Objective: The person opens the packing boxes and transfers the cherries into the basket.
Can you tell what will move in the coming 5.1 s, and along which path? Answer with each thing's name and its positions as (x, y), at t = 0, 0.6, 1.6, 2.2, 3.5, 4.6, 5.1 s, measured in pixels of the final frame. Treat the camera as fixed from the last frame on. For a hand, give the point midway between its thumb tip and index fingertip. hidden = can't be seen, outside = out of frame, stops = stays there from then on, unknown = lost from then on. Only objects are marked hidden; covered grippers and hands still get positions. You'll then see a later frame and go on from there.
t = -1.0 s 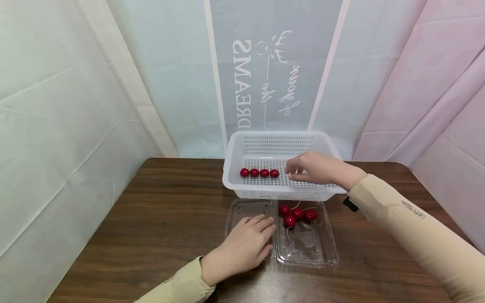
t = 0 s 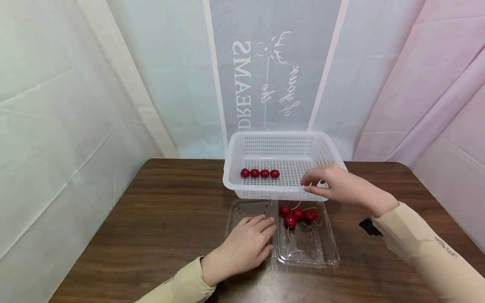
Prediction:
red cherry: (289, 221) (289, 221) (289, 221) (290, 222) (293, 226) (298, 229) (297, 232)
right hand: (308, 190) (308, 202) (302, 219) (297, 223) (298, 230) (301, 235) (302, 236)

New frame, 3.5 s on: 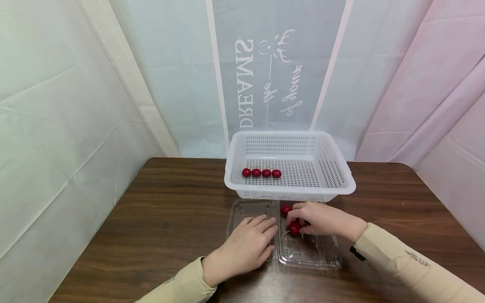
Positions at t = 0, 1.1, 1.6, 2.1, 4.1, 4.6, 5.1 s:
red cherry: (295, 227) (299, 230) (299, 233) (299, 234) (310, 221) (312, 215) (311, 205)
right hand: (299, 231) (303, 236) (304, 238) (305, 239) (313, 226) (315, 220) (315, 208)

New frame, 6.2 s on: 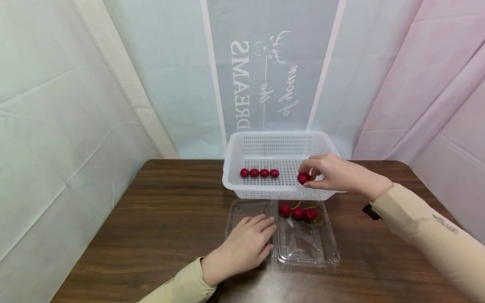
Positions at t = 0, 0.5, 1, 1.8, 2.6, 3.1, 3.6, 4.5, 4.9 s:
red cherry: (303, 178) (300, 170) (292, 163) (284, 157) (281, 155) (281, 156) (281, 159) (283, 165) (284, 168)
right hand: (308, 182) (304, 174) (296, 167) (288, 161) (286, 158) (285, 159) (286, 161) (289, 168) (289, 171)

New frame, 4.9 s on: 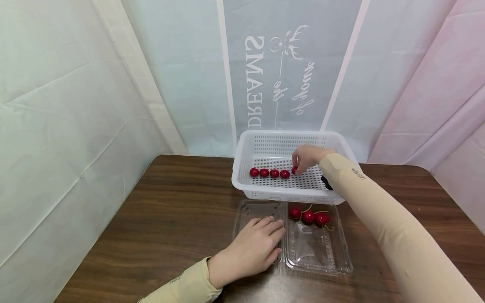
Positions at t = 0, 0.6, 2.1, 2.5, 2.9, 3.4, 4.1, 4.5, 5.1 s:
right hand: (301, 173) (301, 175) (299, 176) (297, 172) (300, 167) (306, 163) (313, 171) (314, 176) (318, 187)

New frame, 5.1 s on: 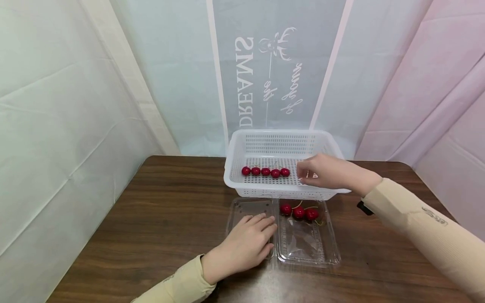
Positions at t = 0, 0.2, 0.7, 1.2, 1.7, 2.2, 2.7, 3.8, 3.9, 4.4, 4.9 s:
red cherry: (286, 210) (286, 210) (286, 210) (286, 210) (286, 210) (286, 210) (286, 210) (289, 223) stops
right hand: (306, 183) (307, 186) (309, 194) (304, 204) (298, 211) (294, 213) (292, 214) (295, 228) (294, 228) (293, 234) (292, 235)

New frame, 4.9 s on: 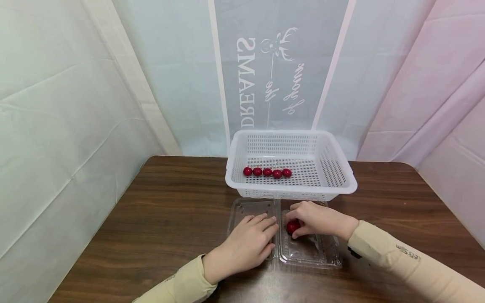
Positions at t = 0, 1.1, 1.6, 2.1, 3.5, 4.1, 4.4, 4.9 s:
red cherry: (293, 226) (292, 223) (293, 223) (293, 223) (299, 209) (301, 196) (303, 189) (305, 180)
right hand: (294, 235) (291, 228) (293, 228) (292, 230) (300, 213) (301, 197) (304, 190) (306, 182)

